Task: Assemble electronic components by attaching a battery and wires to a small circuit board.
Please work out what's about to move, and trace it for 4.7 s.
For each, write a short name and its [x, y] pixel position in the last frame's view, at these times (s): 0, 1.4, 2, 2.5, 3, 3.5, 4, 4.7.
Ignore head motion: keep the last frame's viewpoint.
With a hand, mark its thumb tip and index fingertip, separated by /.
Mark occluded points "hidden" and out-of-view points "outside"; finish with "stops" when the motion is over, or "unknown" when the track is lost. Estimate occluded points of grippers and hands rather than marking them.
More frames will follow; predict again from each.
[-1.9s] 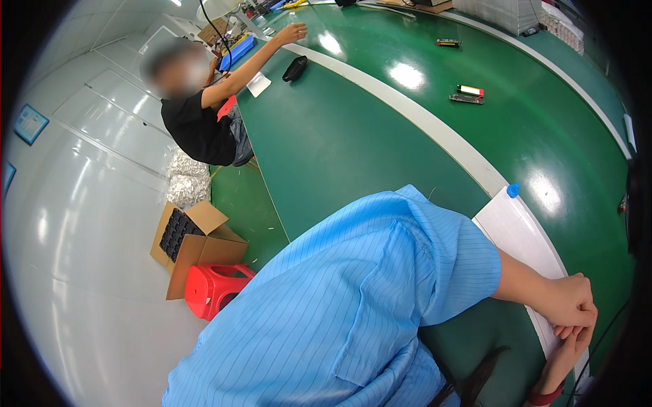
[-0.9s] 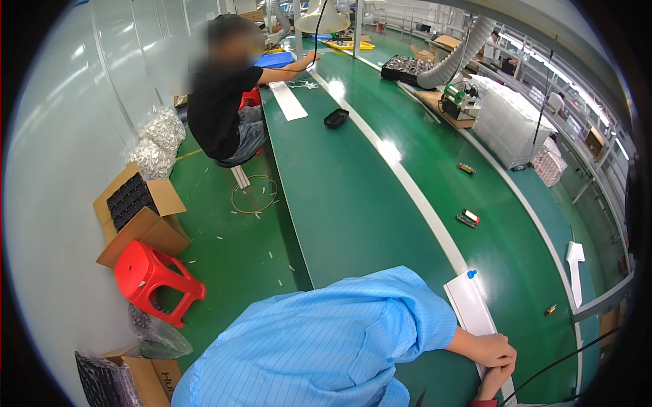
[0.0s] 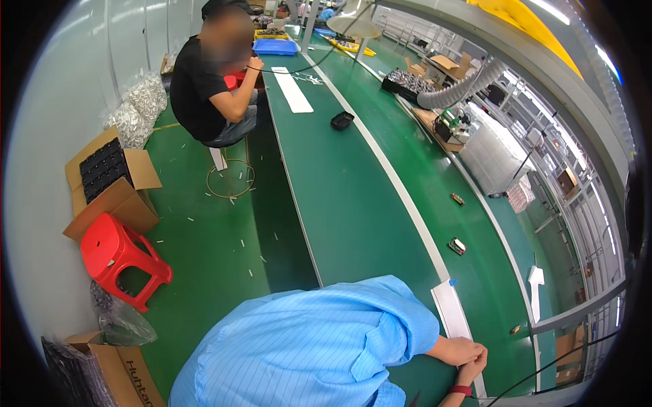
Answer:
small black circuit board: [455, 248] [487, 271] [507, 337] [502, 315] [501, 312] [501, 328] stops
silver and yellow battery with red end: [459, 244] hidden [506, 337] [499, 320] [499, 318] [501, 332] stops
left hand: [475, 361]/[475, 357] [473, 266]/[478, 266] [488, 345]/[493, 343] [489, 318]/[489, 322] [490, 318]/[491, 321] [489, 332]/[486, 339] stops
right hand: [472, 351]/[475, 347] [472, 349]/[472, 346] [485, 351]/[495, 345] [470, 347]/[473, 341] [469, 346]/[474, 338] [501, 348]/[504, 349] [495, 346]/[498, 348] [493, 346]/[497, 350]

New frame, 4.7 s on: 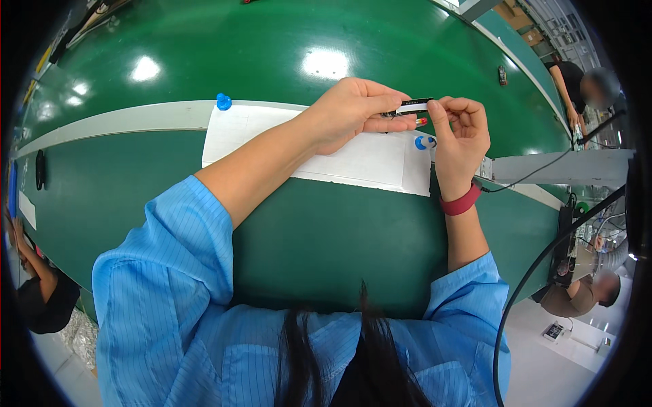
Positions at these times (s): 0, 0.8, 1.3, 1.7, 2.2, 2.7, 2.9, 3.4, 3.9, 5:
small black circuit board: [409, 107] [400, 133] [411, 119] [401, 107] [409, 115] [415, 112] [406, 101] [407, 108] [417, 117] [415, 122]
silver and yellow battery with red end: [415, 123] [401, 156] [408, 127] [412, 106] [420, 120] [430, 124] [422, 125] [429, 126] [426, 119] [422, 125]
small white adhesive tape strip: [413, 108] [409, 133] [418, 114] [413, 119] [420, 114] [480, 69] [482, 76] stops
left hand: [400, 98]/[409, 104] [407, 115]/[413, 140] [418, 112]/[425, 120] [407, 101]/[417, 111] [411, 105]/[423, 116] [407, 105]/[425, 113] [403, 95]/[423, 105] [411, 115]/[421, 110] [416, 124]/[421, 109] [419, 143]/[428, 135]
right hand: [433, 104]/[448, 104] [428, 129]/[435, 119] [429, 111]/[441, 104] [427, 124]/[441, 110] [435, 114]/[453, 95] [461, 98]/[473, 79] [441, 111]/[431, 85] [438, 115]/[446, 93] [433, 109]/[448, 93] [435, 108]/[438, 97]

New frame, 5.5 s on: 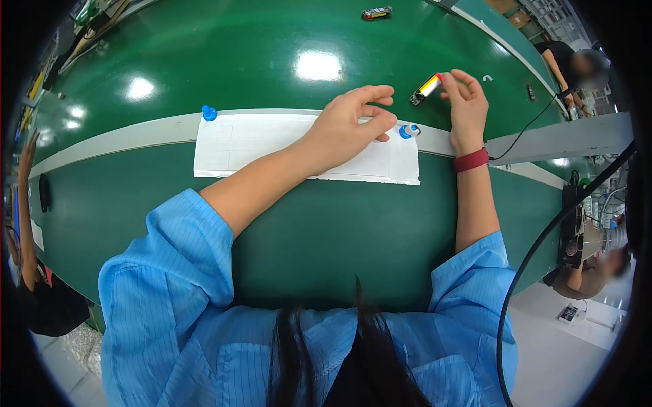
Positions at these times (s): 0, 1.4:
small black circuit board: [424, 93] [431, 81]
left hand: [394, 116]/[388, 93] [386, 120]/[388, 137]
right hand: [443, 75]/[447, 72] [392, 95]/[372, 100]

